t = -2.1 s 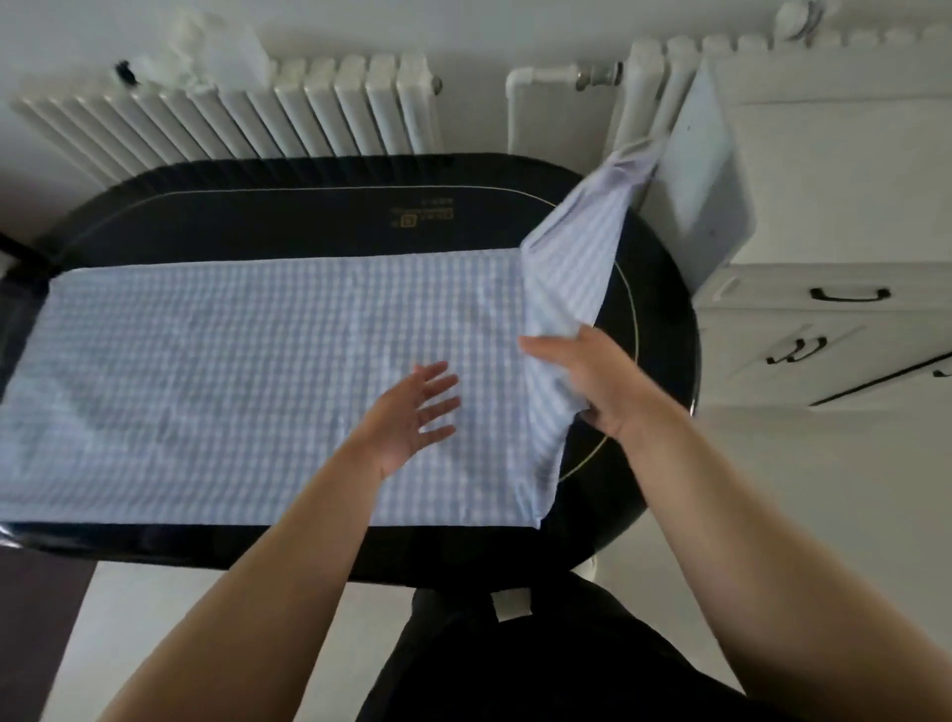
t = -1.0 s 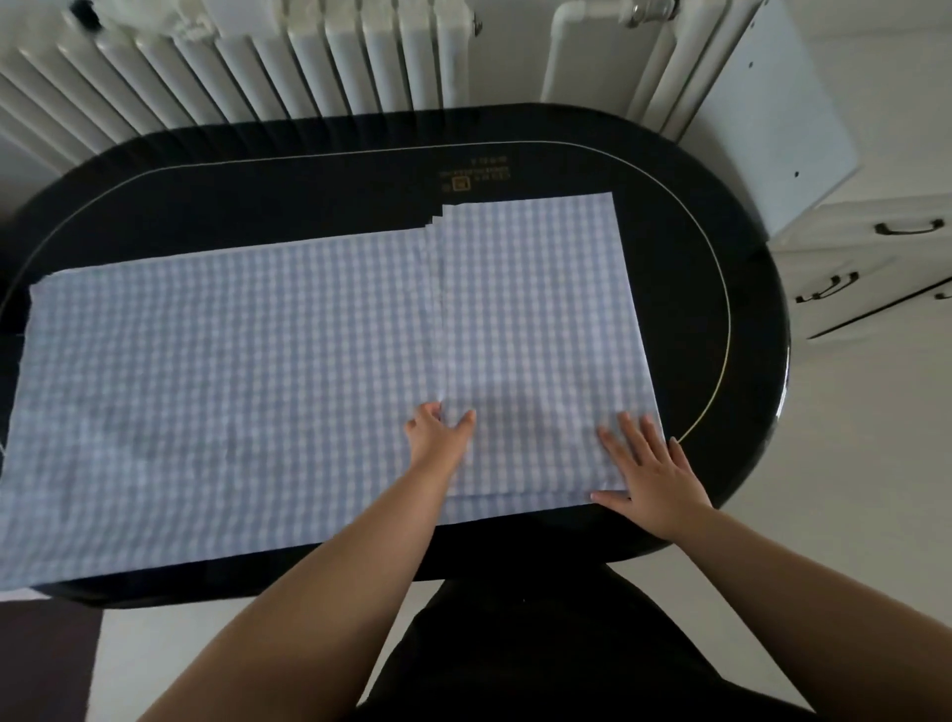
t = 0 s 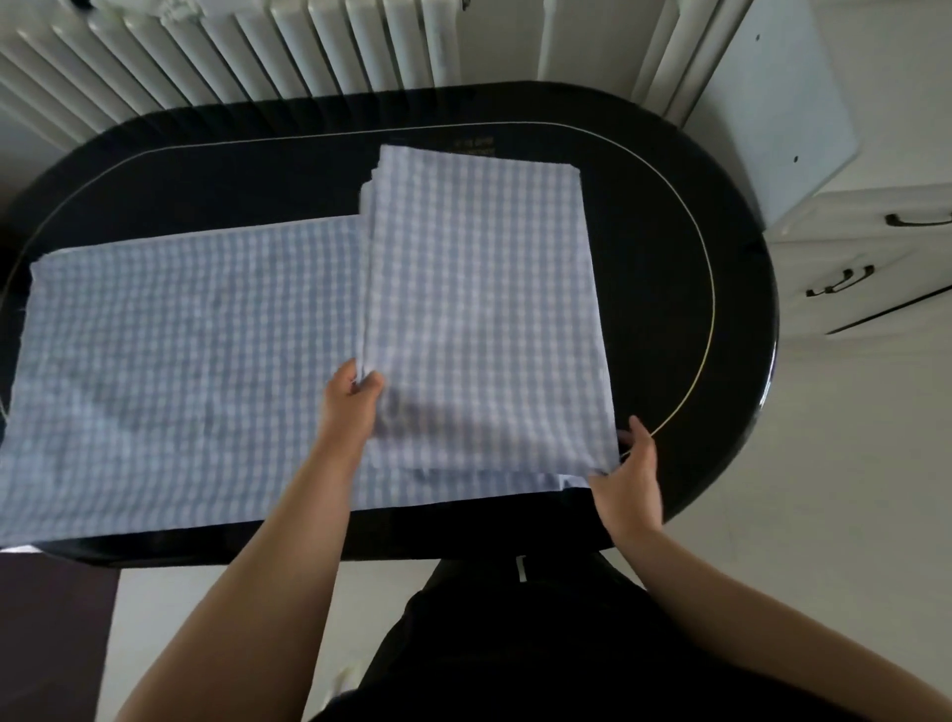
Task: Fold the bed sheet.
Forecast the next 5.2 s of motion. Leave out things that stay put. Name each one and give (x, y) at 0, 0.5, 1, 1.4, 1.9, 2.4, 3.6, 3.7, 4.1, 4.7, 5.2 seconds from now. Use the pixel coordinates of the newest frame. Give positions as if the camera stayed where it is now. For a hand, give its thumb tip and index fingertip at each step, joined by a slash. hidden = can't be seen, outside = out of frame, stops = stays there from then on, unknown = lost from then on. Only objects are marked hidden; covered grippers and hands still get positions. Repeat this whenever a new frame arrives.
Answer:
blue checkered bed sheet: (357, 350) (336, 365) (334, 359) (298, 401) (297, 404) (304, 390) (401, 357) (397, 357) (390, 364) (387, 369) (384, 372)
left hand: (378, 379)/(381, 387) (422, 389)/(413, 382) (258, 390)/(254, 415) (150, 534)/(155, 535) (127, 571)/(136, 566) (283, 443)/(287, 400) unknown
right hand: (582, 463)/(628, 417) (657, 355)/(663, 306) (488, 425)/(501, 382) (404, 440)/(416, 398) (442, 445)/(447, 391) (504, 369)/(534, 350) (531, 374)/(543, 383) (523, 377)/(531, 384) (520, 387)/(525, 389) (515, 393)/(522, 400) (507, 390)/(521, 398)

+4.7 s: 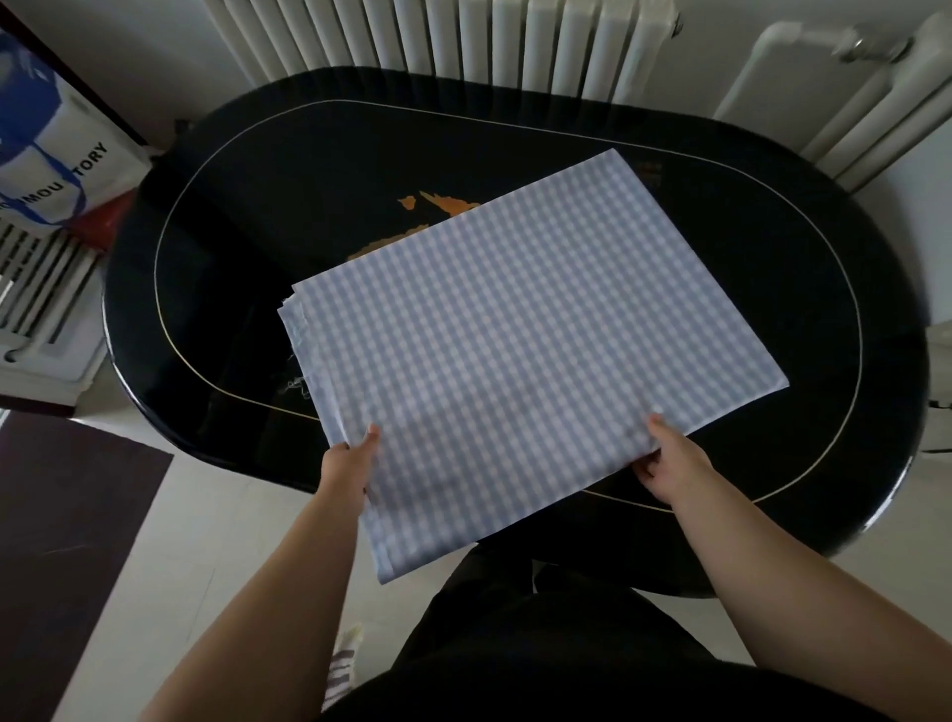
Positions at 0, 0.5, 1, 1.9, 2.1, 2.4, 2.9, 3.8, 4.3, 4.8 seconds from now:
blue checkered bed sheet: (521, 357) (516, 360) (520, 353) (535, 355) (536, 352) (595, 329) (628, 299) (615, 296) (640, 330) (634, 363)
left hand: (375, 421)/(370, 446) (354, 437)/(353, 442) (384, 487)/(367, 516) (375, 508)/(367, 515) (376, 498)/(364, 485) (466, 380)/(459, 350) (734, 413)/(706, 363) (637, 457)/(657, 403) (642, 454)/(672, 407) (644, 492)/(673, 457)
right hand: (639, 416)/(643, 425) (630, 411)/(638, 423) (641, 406)/(649, 426) (588, 514)/(573, 454) (591, 513)/(590, 444) (592, 522)/(590, 448) (769, 359)/(737, 380) (749, 387)/(764, 380) (750, 410)/(725, 421) (724, 460)/(698, 420)

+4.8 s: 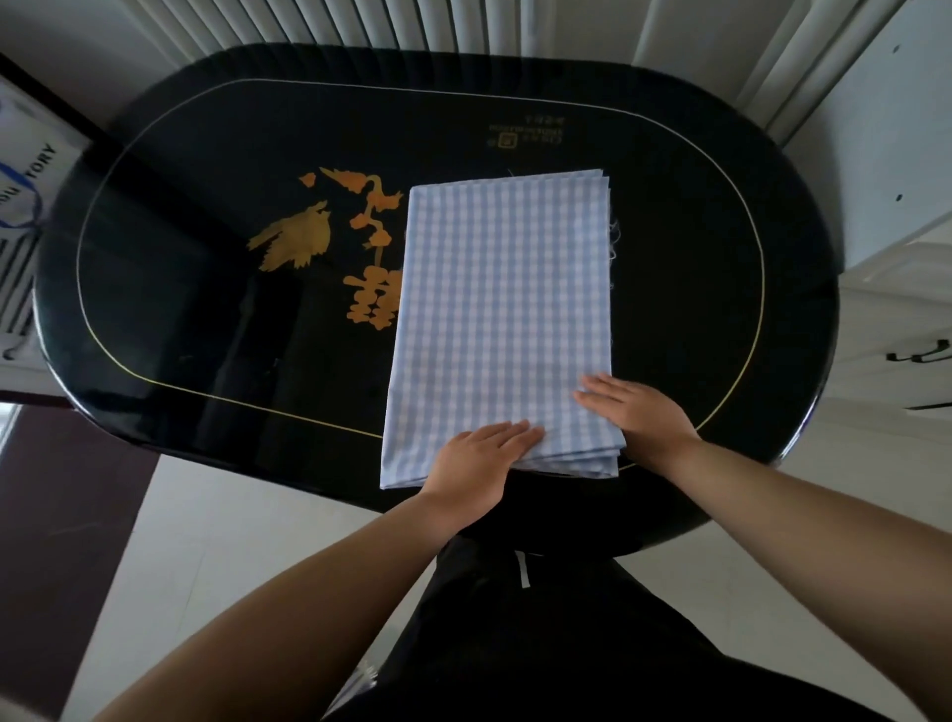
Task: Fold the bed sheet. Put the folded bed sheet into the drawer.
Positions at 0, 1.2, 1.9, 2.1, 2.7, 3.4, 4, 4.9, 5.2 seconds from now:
blue checkered bed sheet: (503, 327) (523, 342) (531, 336) (531, 332) (598, 385) (654, 488) (667, 508) outside outside
left hand: (506, 456)/(538, 421) (422, 375)/(418, 410) (422, 364)/(411, 394) (422, 369)/(413, 388) (487, 437)/(493, 402) (544, 421)/(535, 444) (583, 440)/(572, 391) outside outside
right hand: (598, 422)/(576, 383) (624, 389)/(625, 432) (640, 422)/(605, 353) (628, 419)/(611, 351) (701, 454)/(709, 450) (795, 503)/(789, 522) (762, 504)/(749, 509) outside outside

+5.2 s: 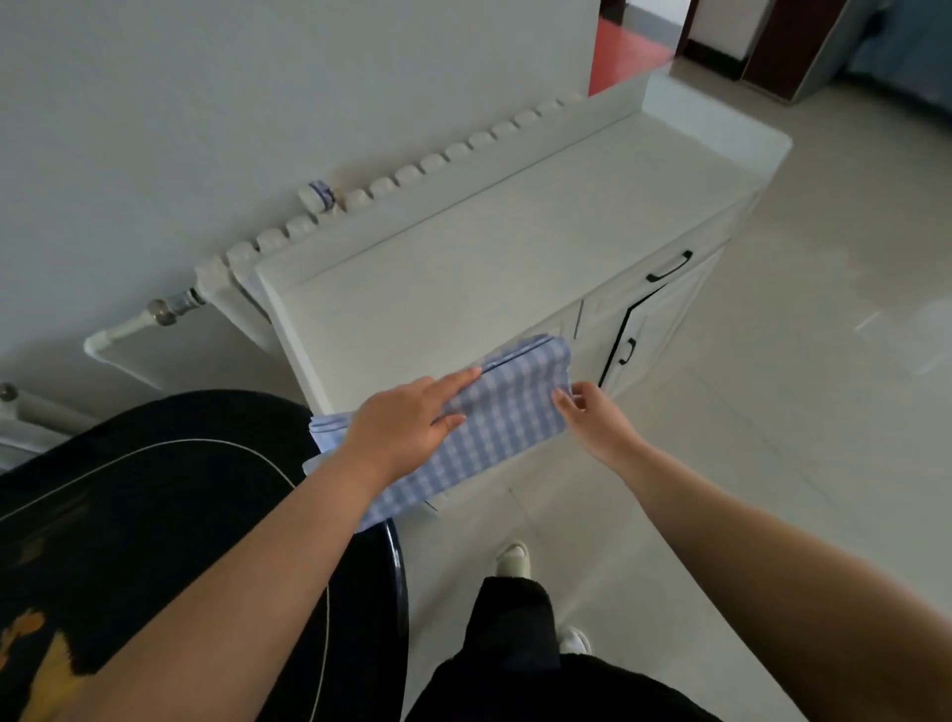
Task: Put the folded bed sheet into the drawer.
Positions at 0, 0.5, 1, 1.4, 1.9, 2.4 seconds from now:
blue checkered bed sheet: (469, 429) (405, 318) (421, 307) (521, 368) (508, 378) hidden
white drawer with black handle: (547, 326) (547, 326) (475, 373) (521, 423) (518, 427) (478, 348)
left hand: (465, 404)/(477, 355) (400, 301)/(393, 261) (412, 294)/(413, 258) (512, 366)/(524, 338) (494, 378)/(501, 345) (471, 367)/(445, 342)
right hand: (552, 390)/(563, 396) (514, 332)/(507, 371) (535, 368)/(506, 383) (569, 418)/(544, 436) (558, 435)/(536, 439) (484, 385)/(484, 364)

